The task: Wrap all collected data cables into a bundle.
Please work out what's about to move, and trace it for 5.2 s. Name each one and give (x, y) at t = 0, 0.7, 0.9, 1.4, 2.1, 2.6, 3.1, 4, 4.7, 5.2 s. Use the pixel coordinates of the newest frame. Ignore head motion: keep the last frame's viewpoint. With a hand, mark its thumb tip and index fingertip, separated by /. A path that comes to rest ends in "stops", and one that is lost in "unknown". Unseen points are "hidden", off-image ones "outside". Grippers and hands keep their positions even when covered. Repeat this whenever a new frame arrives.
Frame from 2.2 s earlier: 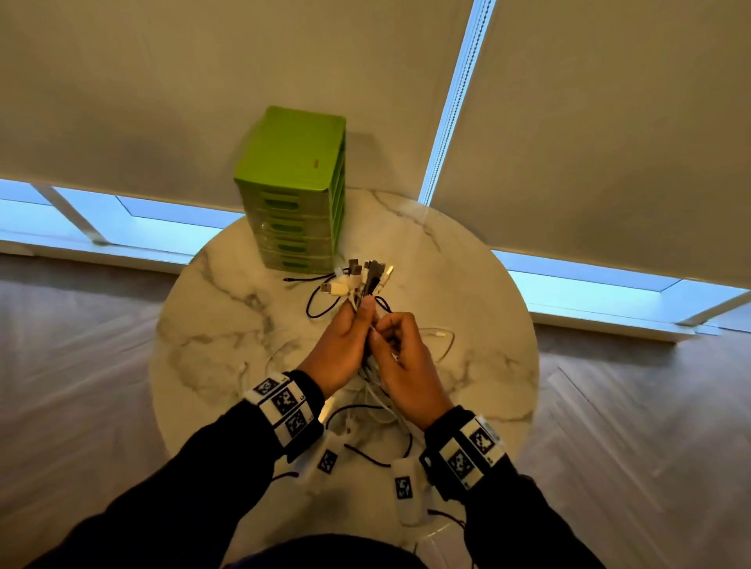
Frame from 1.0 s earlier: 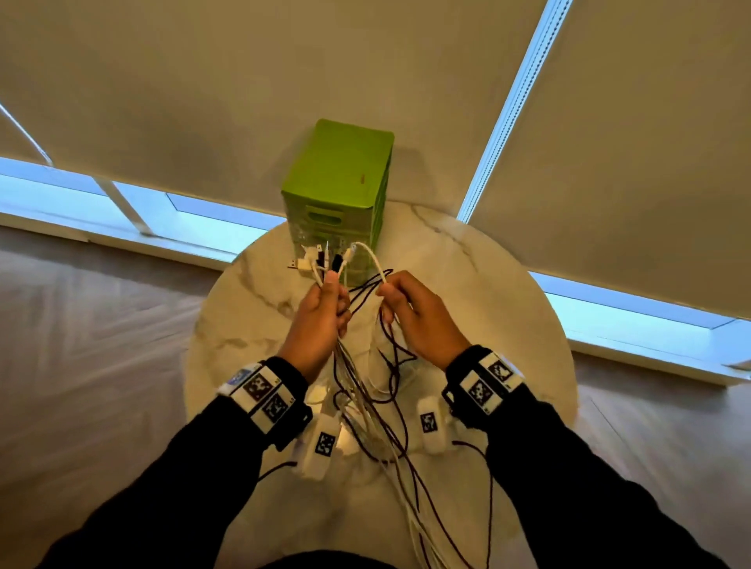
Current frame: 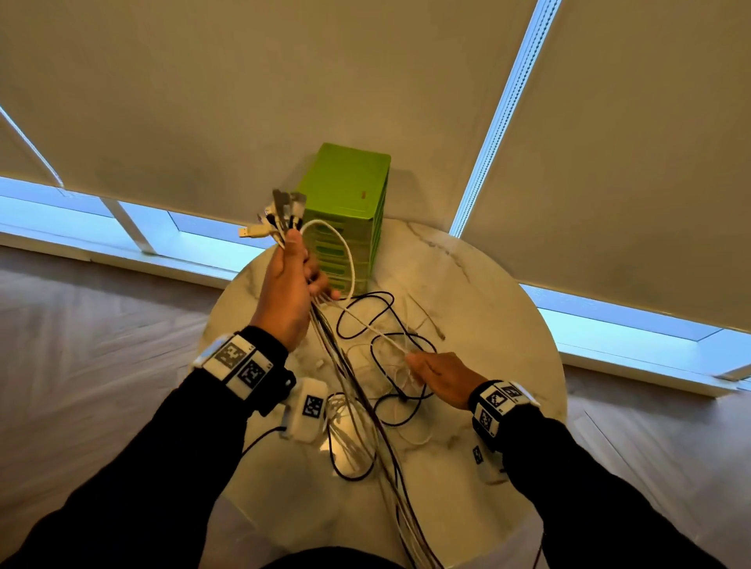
bundle of data cables: (315, 307) (346, 341) (345, 339) (318, 335) (468, 366) (530, 401) (492, 388) (597, 442) outside (738, 502)
white data cable: (375, 332) (369, 292) (378, 311) (392, 310) (557, 327) (541, 420) (581, 391) hidden hidden hidden
left hand: (291, 229)/(308, 260) (364, 268)/(371, 296) (367, 277)/(365, 288) (329, 261)/(319, 276) (509, 283)/(507, 308) (562, 321)/(552, 350) (523, 305)/(519, 332) (663, 396)/(642, 409) (652, 538)/(631, 521) (689, 483)/(663, 463)
right hand: (408, 356)/(415, 383) (369, 296)/(368, 319) (374, 323)/(384, 346) (428, 358)/(425, 322) (585, 350)/(572, 377) (526, 446)/(518, 422) (616, 423)/(600, 436) (579, 444)/(585, 455) outside (731, 466)/outside

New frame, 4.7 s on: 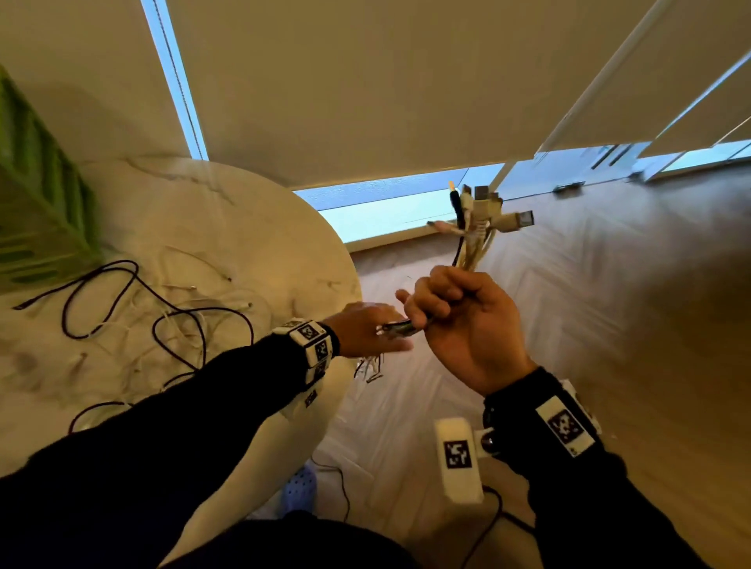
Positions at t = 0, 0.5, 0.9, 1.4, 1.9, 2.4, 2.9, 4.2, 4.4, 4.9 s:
bundle of data cables: (452, 287) (424, 287) (273, 300) (138, 284) (101, 315) (111, 325) (100, 305) (81, 365) (71, 371) outside
white data cable: (199, 260) (199, 260) (199, 260) (199, 260) (199, 260) (211, 260) (141, 217) (110, 337) (124, 333) (138, 328)
left hand: (409, 344)/(395, 341) (391, 292)/(396, 286) (267, 251)/(288, 288) (69, 218)/(77, 234) (86, 240)/(90, 240) (101, 260)/(104, 258) (82, 234)/(83, 235) (35, 289)/(97, 276) outside/(74, 282) outside
right hand: (449, 273)/(460, 301) (416, 264)/(434, 284) (268, 322)/(282, 332) (199, 303)/(224, 315) (181, 274)/(197, 292) (223, 282)/(233, 276) (146, 195)/(145, 188) (72, 319)/(76, 347) (112, 359)/(137, 365) (199, 316)/(219, 332)

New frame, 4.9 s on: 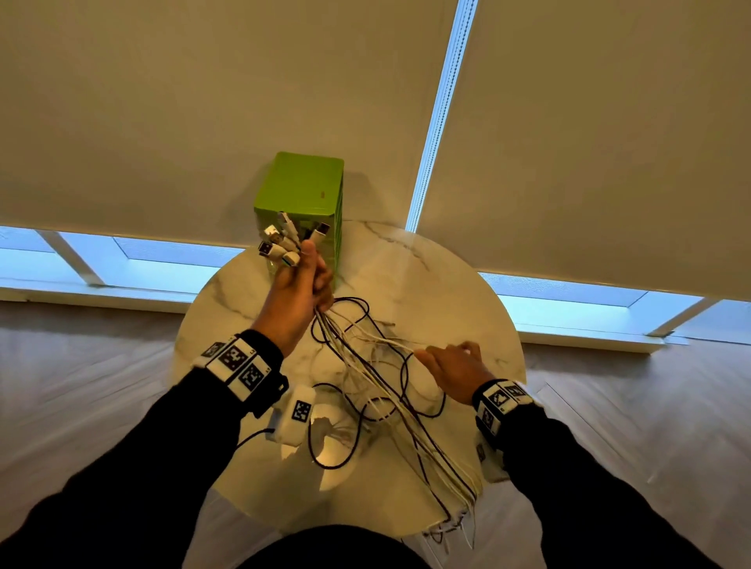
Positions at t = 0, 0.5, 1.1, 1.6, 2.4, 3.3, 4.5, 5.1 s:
bundle of data cables: (325, 323) (355, 346) (319, 302) (358, 336) (452, 344) (534, 399) (558, 391) (510, 340)
white data cable: (387, 341) (364, 306) (380, 354) (375, 294) (473, 341) (558, 407) hidden hidden
left hand: (307, 241)/(325, 269) (357, 275)/(374, 295) (301, 216)/(304, 240) (372, 258)/(373, 291) (489, 273)/(474, 294) (558, 344)/(558, 352) (584, 334)/(579, 363) (533, 276)/(536, 289)
right hand: (418, 348)/(422, 366) (360, 304)/(349, 315) (408, 360)/(411, 382) (378, 284)/(379, 311) (477, 347)/(470, 357) (555, 420)/(556, 428) (515, 426)/(514, 385) (511, 397)/(522, 405)

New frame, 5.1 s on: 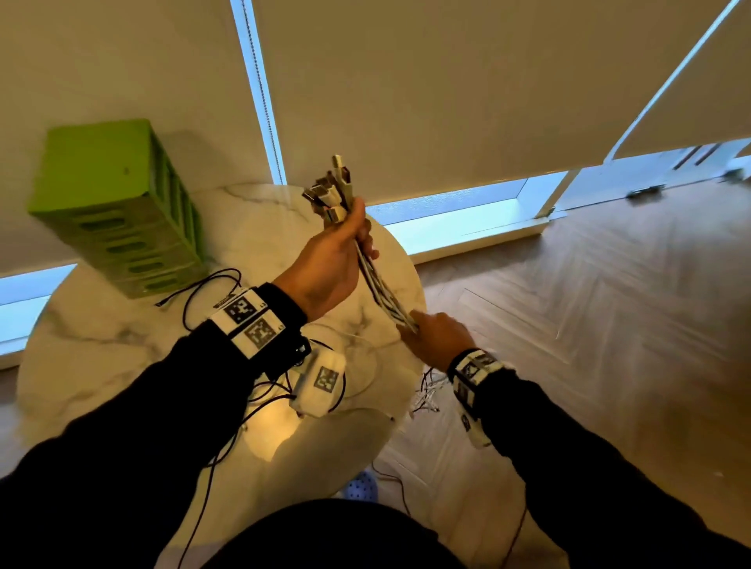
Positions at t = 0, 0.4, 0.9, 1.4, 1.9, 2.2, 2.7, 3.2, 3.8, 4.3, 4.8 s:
bundle of data cables: (373, 276) (276, 328) (155, 384) (122, 413) (103, 410) (101, 405) (126, 387) (128, 379) (147, 378) (39, 359) (131, 368)
white data cable: hidden hidden (237, 366) (237, 366) (152, 371) (166, 370) (38, 325) (16, 304) outside (70, 330) outside
left hand: (361, 205)/(363, 220) (275, 229)/(269, 253) (142, 274)/(140, 303) (104, 312)/(99, 344) (91, 322)/(81, 350) (93, 319)/(84, 346) (124, 311)/(134, 320) (106, 298)/(101, 317) (106, 288)/(138, 302) outside (91, 267)/(136, 284)
right hand: (400, 327)/(413, 330) (309, 444)/(314, 408) (332, 414)/(335, 400) (235, 365)/(225, 344) (210, 376)/(218, 371) (211, 370)/(219, 366) (152, 320)/(158, 325) (173, 300)/(180, 320) (155, 337)/(181, 362) (262, 323)/(276, 337) (151, 301)/(172, 319)

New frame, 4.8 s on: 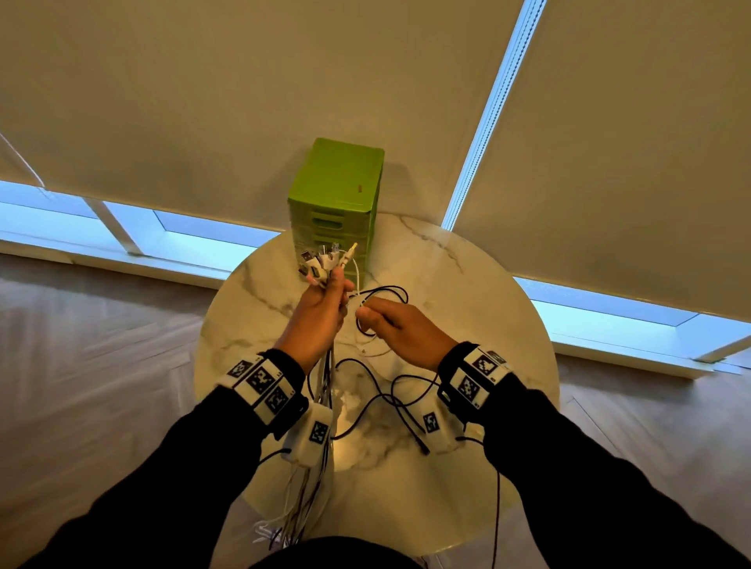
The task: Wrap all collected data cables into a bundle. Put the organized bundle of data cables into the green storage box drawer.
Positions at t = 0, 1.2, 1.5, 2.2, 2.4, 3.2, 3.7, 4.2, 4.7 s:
bundle of data cables: (325, 358) (319, 367) (328, 363) (329, 342) (380, 353) (539, 406) (600, 459) (593, 413) (619, 410)
white data cable: (359, 299) (379, 297) (379, 310) (428, 266) (481, 307) (665, 484) (730, 516) (729, 450) hidden
left hand: (336, 267)/(354, 291) (359, 272)/(358, 300) (370, 295)/(367, 308) (357, 274)/(356, 293) (422, 297)/(415, 313) (581, 356)/(596, 363) (655, 414)/(684, 433) (644, 359)/(656, 369) (661, 364)/(675, 380)
right hand: (360, 310)/(364, 330) (387, 286)/(386, 303) (380, 299)/(380, 317) (441, 330)/(445, 279) (446, 332)/(467, 267) (679, 510)/(672, 518) (699, 439)/(704, 409) (639, 431)/(630, 430) (611, 483)/(644, 418)

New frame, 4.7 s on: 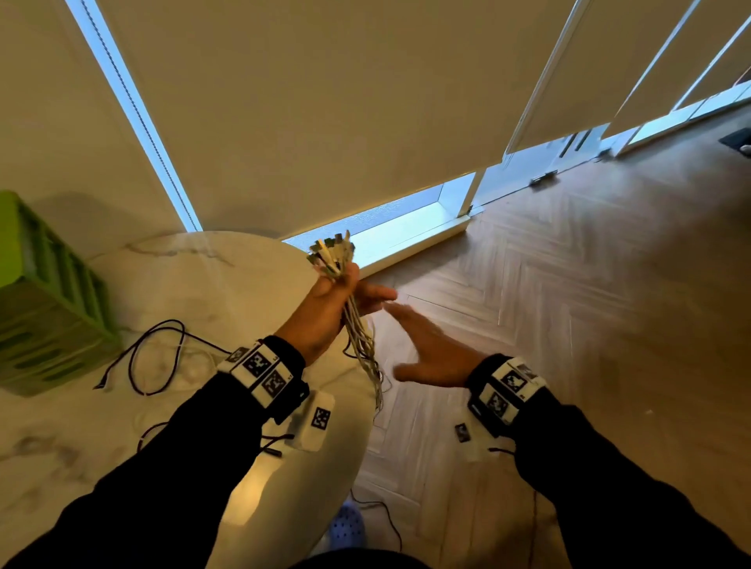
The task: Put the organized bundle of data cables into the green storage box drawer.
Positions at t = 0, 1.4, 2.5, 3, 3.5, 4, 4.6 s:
bundle of data cables: (353, 317) (477, 307) (340, 325) (193, 383) (135, 453) (127, 479) (117, 470)
white data cable: hidden (213, 363) (213, 363) (213, 363) (241, 396) (195, 370) (86, 425)
left hand: (352, 264)/(375, 267) (445, 348)/(427, 348) (331, 274)/(332, 287) (155, 282)/(158, 308) (85, 360)/(80, 388) (80, 392)/(78, 420) (74, 384)/(70, 417)
right hand: (382, 372)/(386, 304) (475, 284)/(486, 302) (397, 344)/(413, 355) (244, 514)/(238, 441) (274, 389)/(273, 390) (230, 359)/(221, 356) (143, 406)/(145, 420)

